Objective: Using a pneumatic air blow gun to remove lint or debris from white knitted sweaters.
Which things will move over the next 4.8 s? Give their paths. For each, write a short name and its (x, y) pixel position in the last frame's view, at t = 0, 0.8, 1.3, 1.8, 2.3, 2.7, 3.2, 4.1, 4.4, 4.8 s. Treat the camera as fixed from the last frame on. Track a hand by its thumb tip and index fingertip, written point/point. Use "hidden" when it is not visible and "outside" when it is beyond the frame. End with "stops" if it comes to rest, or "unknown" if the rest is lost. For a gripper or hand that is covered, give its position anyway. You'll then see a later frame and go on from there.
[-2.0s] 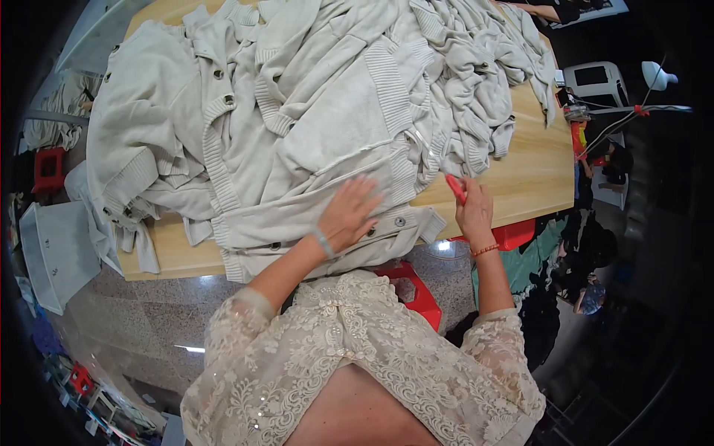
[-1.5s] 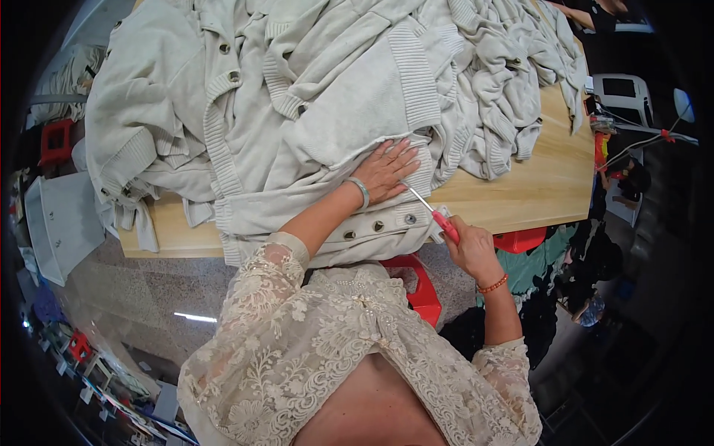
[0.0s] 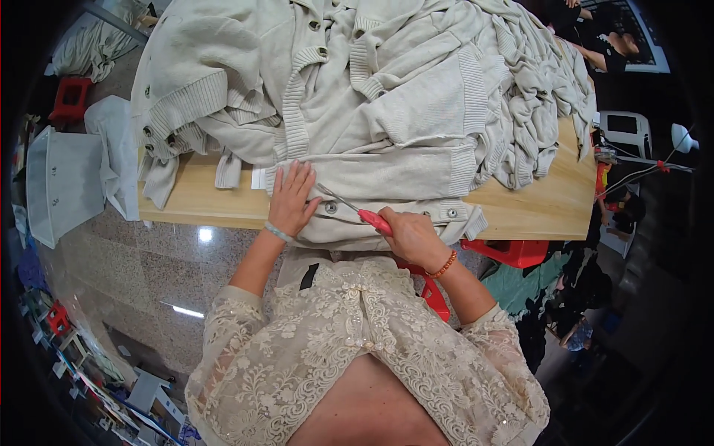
red air blow gun: (374, 221) (386, 192) (356, 70) (588, 80) (560, 123) (430, 38) (436, 28) (430, 238) (380, 245) (411, 244)
white knitted cardigan: (379, 128) (378, 119) (392, 116) (382, 103) (402, 82) (395, 122) (397, 116) (400, 134) (402, 129) (405, 130)
white knitted cardigan: (402, 39) (402, 39) (426, 18) (476, 35) (500, 38) (502, 37) (502, 37) hidden hidden hidden
left hand: (315, 199)/(312, 172) (296, 180)/(301, 165) (313, 90)/(316, 61) (316, 60)/(309, 47) (348, 71)/(350, 62) (365, 239)/(372, 231) (307, 207)/(315, 196) (314, 210)/(316, 199) (311, 207)/(312, 200) (349, 206)/(357, 190)
right hand: (383, 231)/(384, 217) (393, 200)/(403, 199) (361, 100)/(372, 84) (574, 83)/(571, 87) (548, 124)/(553, 131) (416, 63)/(434, 56) (434, 48)/(440, 49) (432, 247)/(437, 234) (386, 259)/(394, 245) (416, 255)/(419, 242)

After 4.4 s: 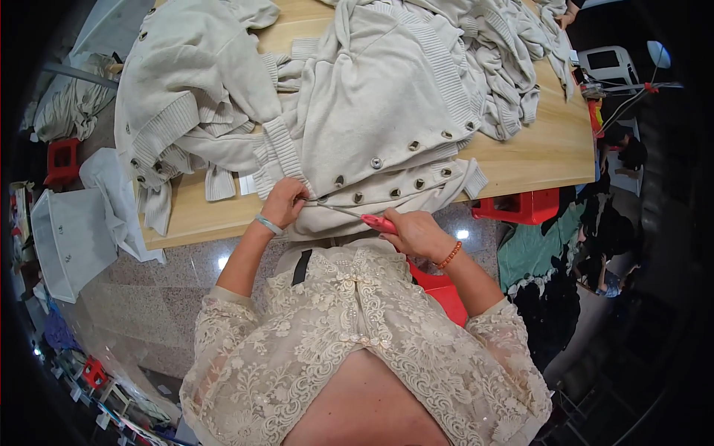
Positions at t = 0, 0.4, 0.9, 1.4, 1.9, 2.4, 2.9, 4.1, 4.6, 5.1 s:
red air blow gun: (377, 223) (408, 215) (406, 218) (440, 217) (443, 211) (448, 198) (438, 196) (481, 183) (481, 189) (498, 186)
left hand: (303, 201)/(302, 195) (339, 192)/(342, 174) (330, 192)/(333, 182) (377, 171)/(375, 160) (375, 168)/(374, 164) (370, 180)/(369, 171) (362, 182)/(363, 173) (420, 152)/(423, 140) (423, 152)/(432, 146) (447, 140)/(449, 131)
right hand: (386, 235)/(391, 219) (416, 225)/(416, 211) (417, 226)/(418, 215) (448, 224)/(446, 213) (451, 218)/(449, 208) (456, 207)/(454, 195) (447, 204)/(448, 192) (484, 195)/(484, 186) (486, 199)/(488, 193) (500, 196)/(503, 191)

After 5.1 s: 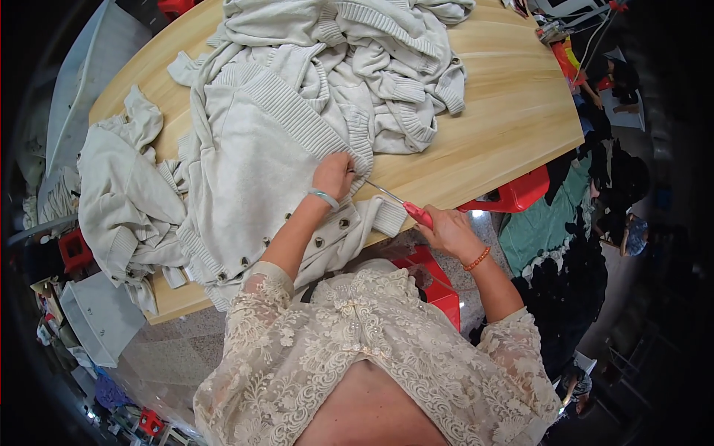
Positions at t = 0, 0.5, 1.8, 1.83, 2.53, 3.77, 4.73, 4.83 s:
red air blow gun: (417, 214) (413, 184) outside outside (382, 135) outside (303, 130) (283, 129)
white knitted cardigan: (262, 167) (252, 176) (248, 171) (249, 172) (255, 168) (242, 213) stops
white knitted cardigan: hidden hidden hidden hidden (353, 99) (281, 49) (244, 130) (223, 130)
white knitted cardigan: hidden (318, 13) (232, 15) (230, 10) (199, 25) stops
left hand: (351, 174)/(349, 165) (365, 221)/(364, 213) (279, 245)/(288, 242) (282, 247)/(290, 244) (259, 144)/(227, 111) (287, 122)/(288, 115) (205, 166)/(209, 151) (172, 150)/(182, 132)
right hand: (419, 226)/(426, 217) (407, 191)/(422, 192) outside outside (366, 148)/(381, 157) outside (314, 156)/(317, 134) (296, 156)/(295, 130)

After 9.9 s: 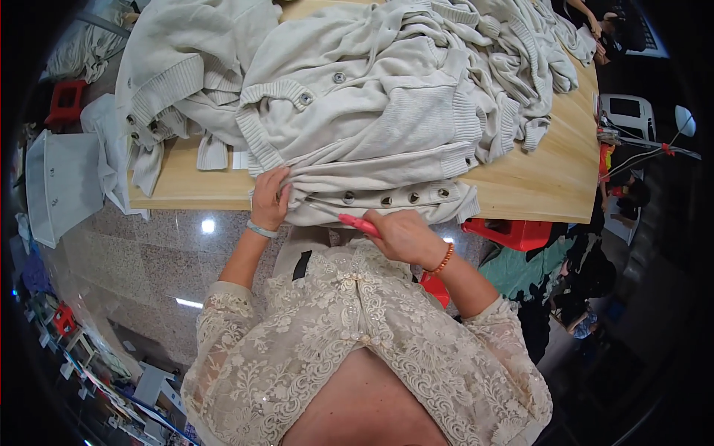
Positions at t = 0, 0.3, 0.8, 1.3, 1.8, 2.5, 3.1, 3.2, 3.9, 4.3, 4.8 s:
red air blow gun: (357, 224) (345, 239) (467, 139) (524, 112) (494, 101) (498, 165) (425, 5) (410, 11) (496, 166) (456, 206) (373, 220)
white knitted cardigan: (363, 106) (364, 107) (367, 107) (375, 108) (370, 107) (366, 111) (375, 97) (375, 96) (381, 94) (362, 102) (365, 103)
left hand: (286, 185)/(285, 168) (283, 205)/(280, 196) (273, 209)/(272, 202) (251, 171)/(253, 164) (245, 174)/(249, 165) (277, 205)/(272, 207) (308, 114)/(312, 93) (305, 119)/(313, 98) (288, 195)/(297, 177) (295, 191)/(292, 181) (294, 187)/(291, 178)
right hand: (370, 237)/(371, 222) (364, 246)/(369, 234) (456, 155)/(465, 148) (505, 120)/(507, 120) (483, 112)/(489, 115) (489, 176)/(493, 181) (431, 28)/(434, 18) (420, 35)/(422, 24) (497, 177)/(503, 165) (458, 213)/(460, 194) (381, 232)/(382, 217)

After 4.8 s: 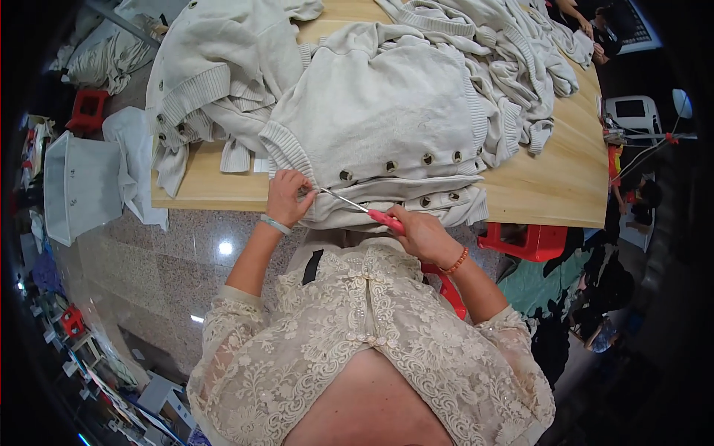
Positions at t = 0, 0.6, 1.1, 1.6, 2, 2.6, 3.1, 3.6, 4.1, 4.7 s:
red air blow gun: (385, 221) (412, 230) (431, 223) (461, 210) (477, 211) (500, 206) (502, 196) (491, 126) (667, 181) (609, 118)
white knitted cardigan: (499, 111) (499, 111) (499, 111) (499, 111) (499, 111) (499, 111) (499, 111) (493, 101) (586, 139) (623, 154)
left hand: (309, 192)/(306, 183) (345, 186)/(348, 179) (380, 172)/(384, 169) (404, 166)/(410, 154) (436, 166)/(448, 151) (464, 159)/(469, 149) (458, 169)/(460, 161) (449, 143)/(448, 113) (449, 139)/(446, 108) (565, 161)/(552, 124)
right hand: (393, 232)/(393, 217) (412, 243)/(420, 234) (432, 237)/(440, 229) (464, 224)/(468, 217) (479, 221)/(483, 215) (500, 216)/(503, 212) (502, 205)/(504, 208) (488, 140)/(495, 138) (658, 174)/(654, 166) (602, 137)/(588, 122)

